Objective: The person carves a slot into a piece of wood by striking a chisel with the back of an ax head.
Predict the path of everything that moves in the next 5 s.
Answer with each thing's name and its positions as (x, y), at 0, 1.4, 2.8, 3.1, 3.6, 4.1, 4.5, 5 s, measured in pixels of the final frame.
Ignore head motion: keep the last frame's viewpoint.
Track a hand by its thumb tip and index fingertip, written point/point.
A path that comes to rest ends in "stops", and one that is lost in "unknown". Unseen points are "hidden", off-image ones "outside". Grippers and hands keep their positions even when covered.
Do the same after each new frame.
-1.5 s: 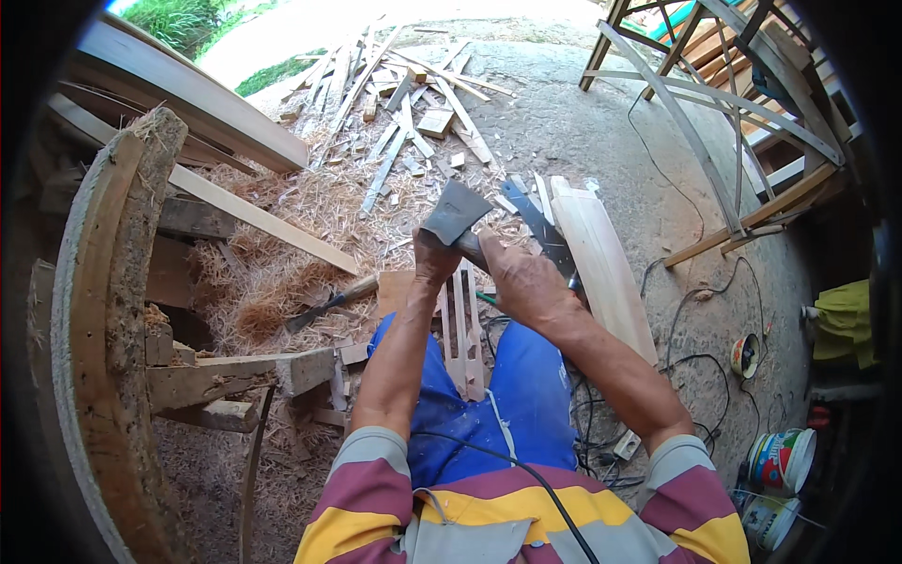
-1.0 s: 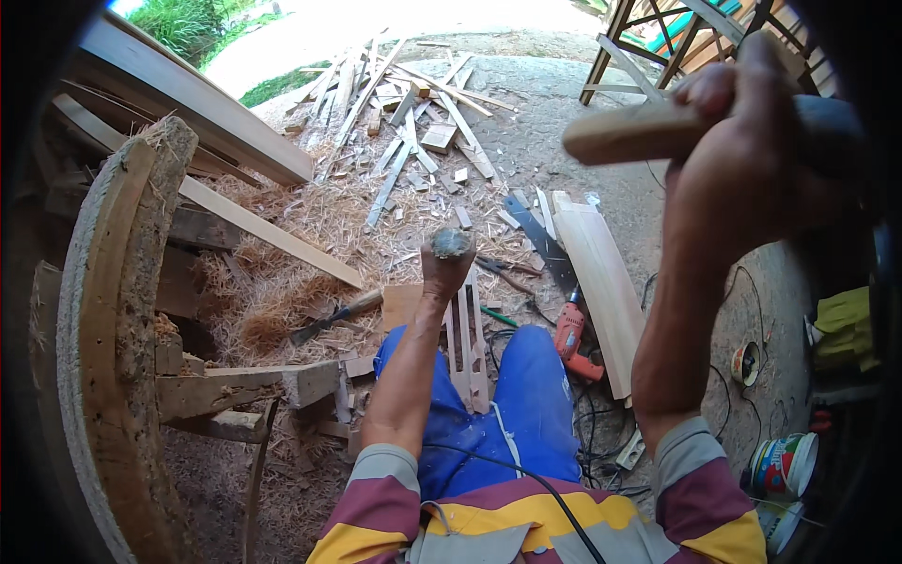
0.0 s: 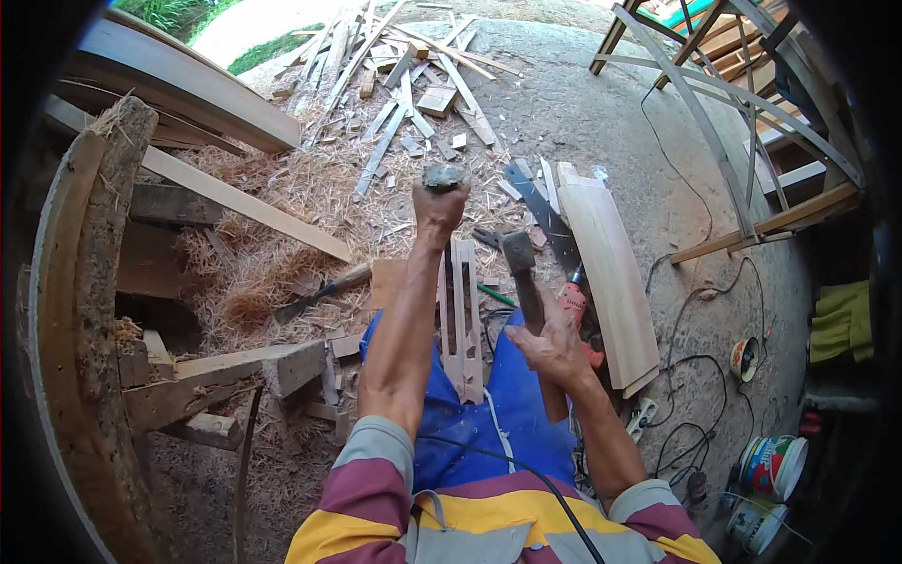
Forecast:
short-handled ax: (530, 296) (544, 347) (484, 221) (819, 208) (530, 267) (551, 334) (563, 346) (548, 353)
chisel with mushroomed handle end: (444, 200) (423, 212) (437, 231) (445, 232) (442, 199) (454, 210) (430, 229) (428, 232)
left hand: (470, 188)/(462, 193) (458, 188)/(448, 205) (476, 219)/(469, 214) (483, 217)/(471, 221) (473, 186)/(463, 197) (483, 191)/(470, 201) (471, 203)/(452, 221) (464, 210)/(450, 224)
right hand: (514, 335)/(528, 283) (524, 379)/(536, 339) (516, 265)/(514, 201) (692, 164)/(709, 135) (521, 311)/(534, 255) (532, 374)/(546, 329) (541, 378)/(554, 335) (529, 379)/(543, 336)

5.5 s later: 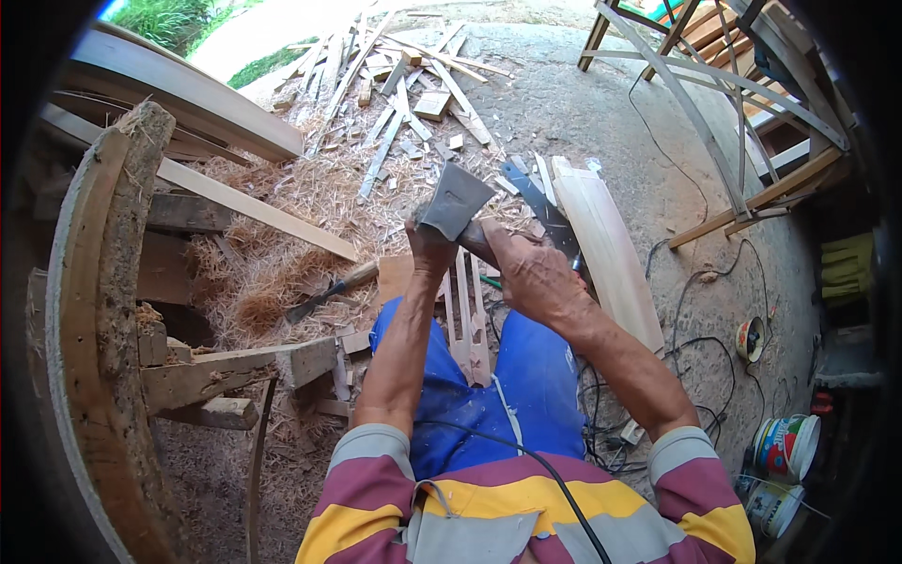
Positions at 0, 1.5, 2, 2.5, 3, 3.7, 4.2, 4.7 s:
short-handled ax: (472, 228) (562, 333) (524, 331) (523, 331) (525, 331) (530, 330) (481, 220) (484, 226)
chisel with mushroomed handle end: (433, 237) (424, 203) (353, 276) (433, 206) (446, 200) (467, 214) (446, 220) (447, 228)
left hand: (459, 224)/(458, 213) (456, 199)/(438, 204) (375, 261)/(362, 261) (459, 188)/(447, 204) (467, 187)/(456, 204) (488, 207)/(477, 210) (471, 215)/(472, 205) (475, 215)/(475, 203)
right hand: (504, 274)/(493, 227) (549, 348)/(564, 311) (529, 357)/(537, 330) (527, 355)/(536, 331) (527, 355)/(538, 330) (529, 352)/(538, 324) (514, 263)/(508, 220) (510, 260)/(504, 221)

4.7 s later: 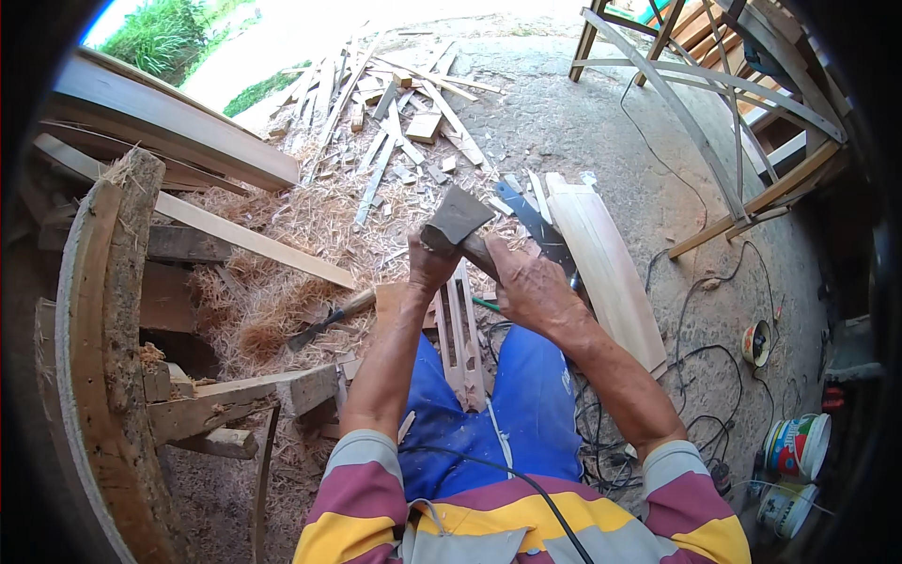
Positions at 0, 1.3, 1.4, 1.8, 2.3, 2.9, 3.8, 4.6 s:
short-handled ax: (474, 243) (537, 341) (535, 341) (538, 338) (533, 337) stops
chisel with mushroomed handle end: (435, 248) (350, 158) (360, 212) (363, 327) (367, 334) stops
chisel with smooth round wooden handle: (334, 317) (334, 317) (334, 317) (334, 317) (339, 300) (314, 286) (417, 336) (435, 335)
left hand: (467, 229)/(466, 217) (401, 154)/(371, 137) (385, 204)/(356, 195) (370, 309)/(360, 307) (344, 321)/(337, 306) (337, 293)/(323, 288) (481, 281)/(458, 252) (495, 291)/(477, 282)
right hand: (502, 275)/(494, 236) (543, 363)/(549, 341) (539, 362)/(545, 340) (535, 361)/(546, 341) (535, 360)/(548, 345) (534, 361)/(549, 347) (534, 351)/(549, 337) (533, 351)/(549, 337)

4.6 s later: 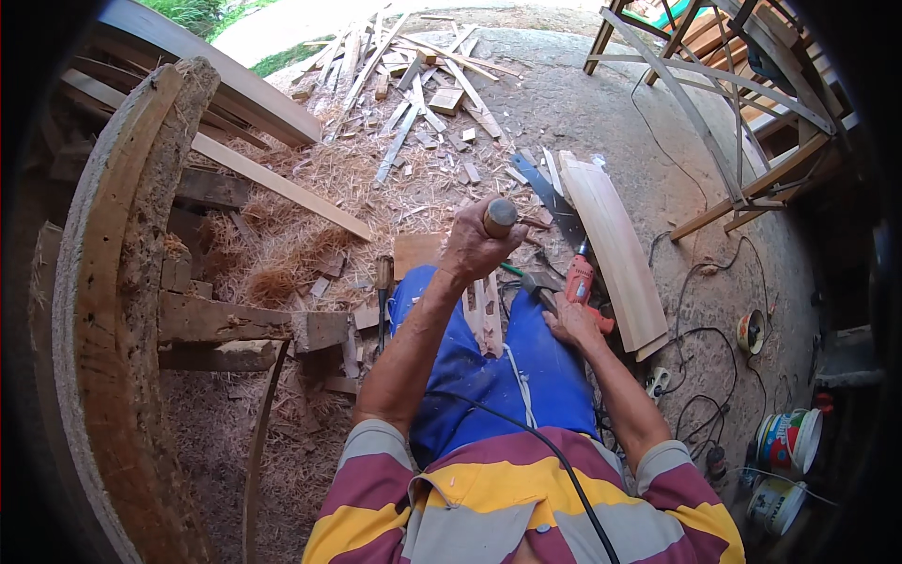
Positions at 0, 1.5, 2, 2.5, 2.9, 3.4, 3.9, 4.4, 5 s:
short-handled ax: (545, 298) (548, 297) (550, 297) (527, 239) (513, 241) (507, 272) (543, 265) (540, 268) (517, 240)
chisel with smooth round wooden handle: (493, 230) (490, 230) (486, 242) (483, 256) (483, 267) (483, 281) (486, 224) (481, 236) (479, 239)
left hand: (525, 232)/(508, 224) (521, 231)/(506, 227) (522, 241)/(507, 236) (514, 249)/(513, 227) (516, 252)/(511, 233) (510, 267)/(504, 248) (522, 227)/(505, 215) (519, 244)/(502, 229) (508, 238)/(511, 214)
right hand: (546, 314)/(560, 304) (546, 315)/(562, 304) (548, 313)/(560, 297) (545, 283)/(551, 229) (541, 290)/(531, 231) (539, 307)/(530, 259) (542, 298)/(553, 249) (538, 304)/(548, 256) (547, 280)/(539, 221)

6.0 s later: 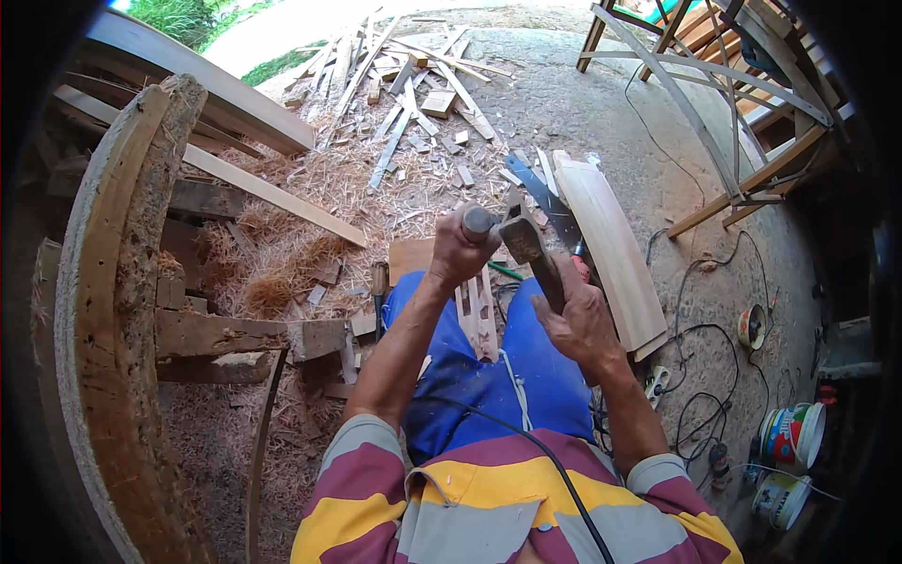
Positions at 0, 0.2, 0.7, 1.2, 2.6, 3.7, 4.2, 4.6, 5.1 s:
short-handled ax: (540, 262) (556, 256) (550, 267) (547, 267) (511, 199) (557, 259) (552, 260) (546, 260) (499, 219)
chisel with smooth round wooden handle: (474, 235) (477, 221) (480, 225) (480, 226) (469, 234) (478, 203) (471, 205) (474, 203) (457, 227)
left hand: (504, 239)/(492, 234) (503, 217)/(489, 214) (506, 218)/(492, 218) (505, 219)/(491, 219) (498, 235)/(497, 216) (502, 197)/(488, 196) (496, 195)/(482, 197) (499, 200)/(484, 200) (495, 212)/(489, 195)
right hand: (538, 301)/(547, 257) (548, 289)/(562, 245) (545, 295)/(557, 252) (543, 300)/(554, 256) (537, 254)/(536, 199) (547, 290)/(561, 251) (545, 290)/(555, 253) (537, 290)/(548, 250) (522, 254)/(518, 203)

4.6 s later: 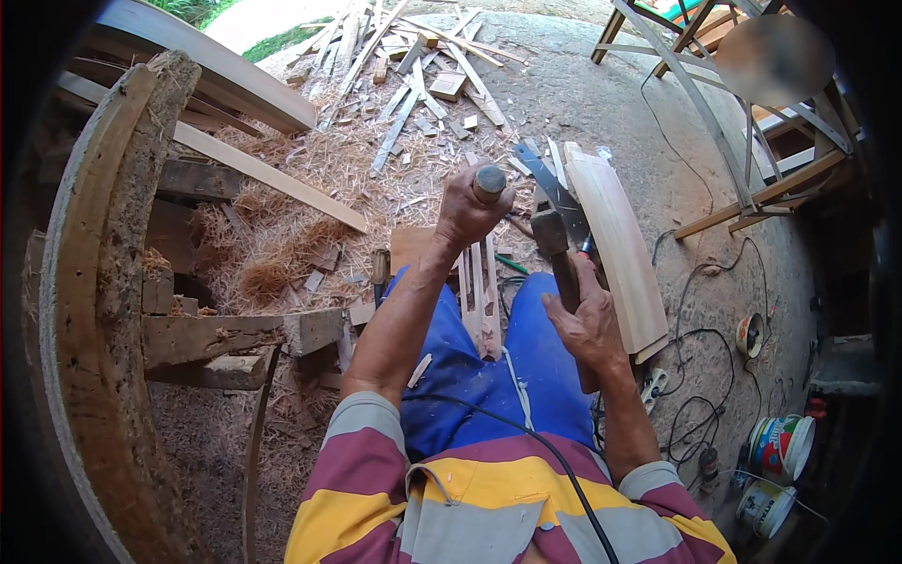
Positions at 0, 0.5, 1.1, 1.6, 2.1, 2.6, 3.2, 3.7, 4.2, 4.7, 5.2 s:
short-handled ax: (560, 264) (514, 218) (556, 186) (570, 251) (572, 250) (567, 250) (524, 169) (565, 131) (560, 250) (561, 249) (514, 186)
chisel with smooth round wooden handle: (485, 196) (466, 222) (471, 212) (474, 199) (483, 180) (483, 185) (465, 191) (473, 184) (480, 170) (485, 183) (465, 185)
left hand: (512, 195)/(496, 193) (508, 208)/(502, 190) (495, 212)/(496, 197) (509, 196)/(496, 199) (507, 179)/(495, 177) (507, 182)/(495, 181) (496, 190)/(494, 178) (495, 187)/(488, 183) (503, 167)/(492, 169) (508, 180)/(497, 179) (501, 175)/(501, 160)
right hand: (549, 295)/(562, 253) (536, 257)/(536, 202) (545, 237)/(557, 182) (557, 285)/(574, 239) (557, 285)/(573, 247) (554, 284)/(571, 239) (544, 227)/(551, 164) (548, 189)/(559, 134) (547, 277)/(563, 230) (550, 277)/(566, 230) (541, 213)/(539, 166)

